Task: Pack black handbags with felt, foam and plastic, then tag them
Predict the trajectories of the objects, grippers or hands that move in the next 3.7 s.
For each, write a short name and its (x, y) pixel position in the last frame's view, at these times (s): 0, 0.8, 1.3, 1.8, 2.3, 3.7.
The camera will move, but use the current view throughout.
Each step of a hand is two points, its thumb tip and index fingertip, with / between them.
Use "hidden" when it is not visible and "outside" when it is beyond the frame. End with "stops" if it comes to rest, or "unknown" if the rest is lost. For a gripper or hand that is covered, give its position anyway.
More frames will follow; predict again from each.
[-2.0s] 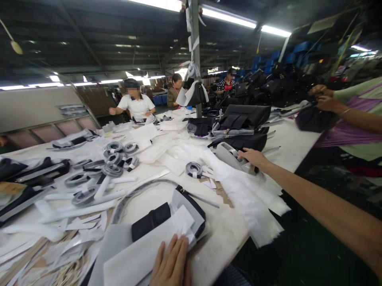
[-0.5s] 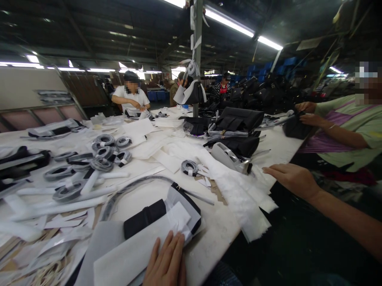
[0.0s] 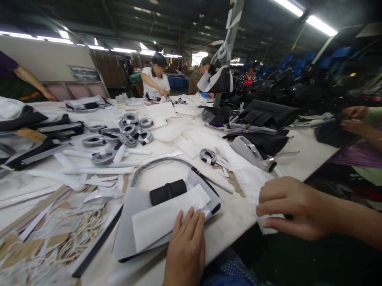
left hand: (197, 230)/(205, 213) (197, 233)/(204, 214) (200, 235)/(207, 218) (202, 239)/(209, 219) (208, 240)/(208, 216) (164, 243)/(171, 220)
right hand: (262, 220)/(258, 218) (198, 203)/(199, 199) (195, 204)/(197, 195) (190, 201)/(195, 186) (196, 207)/(179, 180) (193, 199)/(185, 194)

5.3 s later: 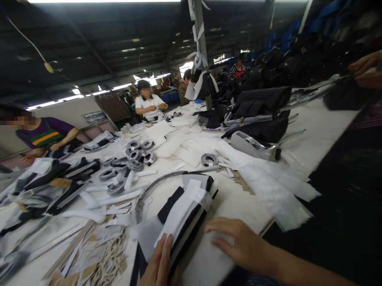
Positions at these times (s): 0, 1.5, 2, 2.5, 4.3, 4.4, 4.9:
black handbag wrapped in felt and foam: (176, 222) (169, 208) (170, 202) (184, 206) (195, 214) (193, 211) (201, 211)
translucent plastic strip: hidden hidden hidden (156, 214) (159, 211) (177, 221) (193, 261)
left hand: (170, 260)/(171, 241) (162, 243)/(157, 222) (159, 244)/(157, 223) (166, 242)/(173, 224) (179, 244)/(190, 231) (180, 244)/(190, 232) (181, 246)/(179, 225)
right hand: (215, 235)/(206, 229) (216, 217)/(210, 217) (173, 216)/(171, 210) (195, 245)/(191, 250) (167, 199)/(162, 202) (180, 217)/(166, 222) (197, 240)/(179, 246)

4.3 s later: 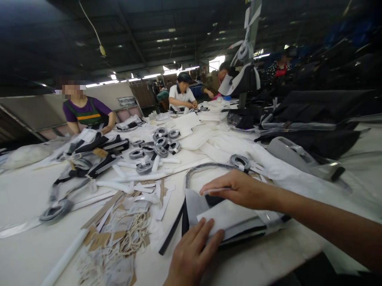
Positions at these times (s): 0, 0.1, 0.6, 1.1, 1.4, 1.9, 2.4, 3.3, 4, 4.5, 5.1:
black handbag wrapped in felt and foam: (230, 216) (228, 212) (235, 214) (238, 207) (239, 206) (242, 204) (239, 196) (234, 207) (230, 206) stops
translucent plastic strip: (198, 203) (215, 218) (227, 265) (218, 237) (218, 230) (212, 213) (209, 197) (218, 268) (209, 245) (211, 255) (214, 264)
left hand: (209, 241)/(221, 232) (210, 241)/(221, 232) (208, 244)/(209, 222) (208, 241)/(212, 215) (208, 238)/(212, 211) (204, 227)/(209, 203) (203, 212)/(207, 189) (210, 238)/(213, 217) (202, 232)/(207, 218) (209, 254)/(207, 217) (201, 235)/(209, 223)
right hand: (209, 192)/(200, 194) (218, 215)/(202, 216) (232, 245)/(211, 243) outside outside/(159, 279) (165, 275)/(162, 254) (201, 273)/(196, 276) (231, 236)/(220, 221) (211, 234)/(208, 218) (209, 228)/(210, 221) (216, 234)/(209, 225)

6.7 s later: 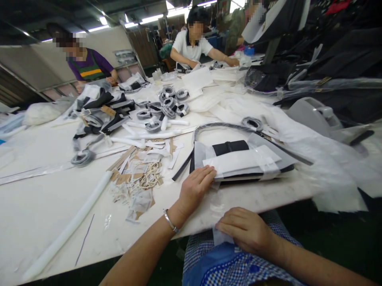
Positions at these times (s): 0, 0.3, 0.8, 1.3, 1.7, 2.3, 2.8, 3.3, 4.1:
translucent plastic strip: (217, 214) (215, 207) (214, 204) (213, 204) (214, 201) (215, 202) (217, 214) (215, 176) (213, 169)
left hand: (212, 180)/(219, 171) (211, 181)/(217, 172) (212, 181)/(218, 172) (212, 180)/(218, 173) (213, 181)/(217, 173) (213, 181)/(217, 173) (213, 182)/(219, 174) (212, 180)/(216, 173) (212, 175)/(209, 166)
right hand: (230, 230)/(217, 229) (219, 213)/(213, 208) (223, 217)/(214, 209) (221, 219)/(214, 212) (226, 212)/(217, 208) (231, 216)/(218, 214) (234, 226)/(220, 228) (217, 174)/(221, 178) (210, 163)/(213, 168)

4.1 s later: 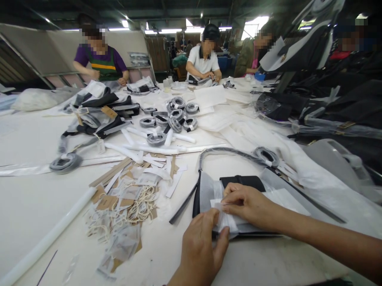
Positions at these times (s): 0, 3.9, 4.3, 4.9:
right hand: (222, 206)/(223, 212) outside outside (227, 214)/(229, 208)

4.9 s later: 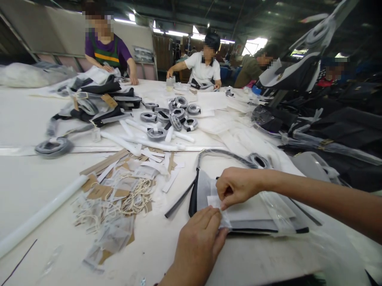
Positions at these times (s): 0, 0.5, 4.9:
black handbag wrapped in felt and foam: (248, 208) (248, 208) (247, 193)
left hand: (225, 226)/(226, 216) (225, 224)/(223, 217) (210, 218)/(181, 186)
right hand: (223, 210)/(225, 205) (217, 205)/(219, 196) (279, 182)/(275, 163)

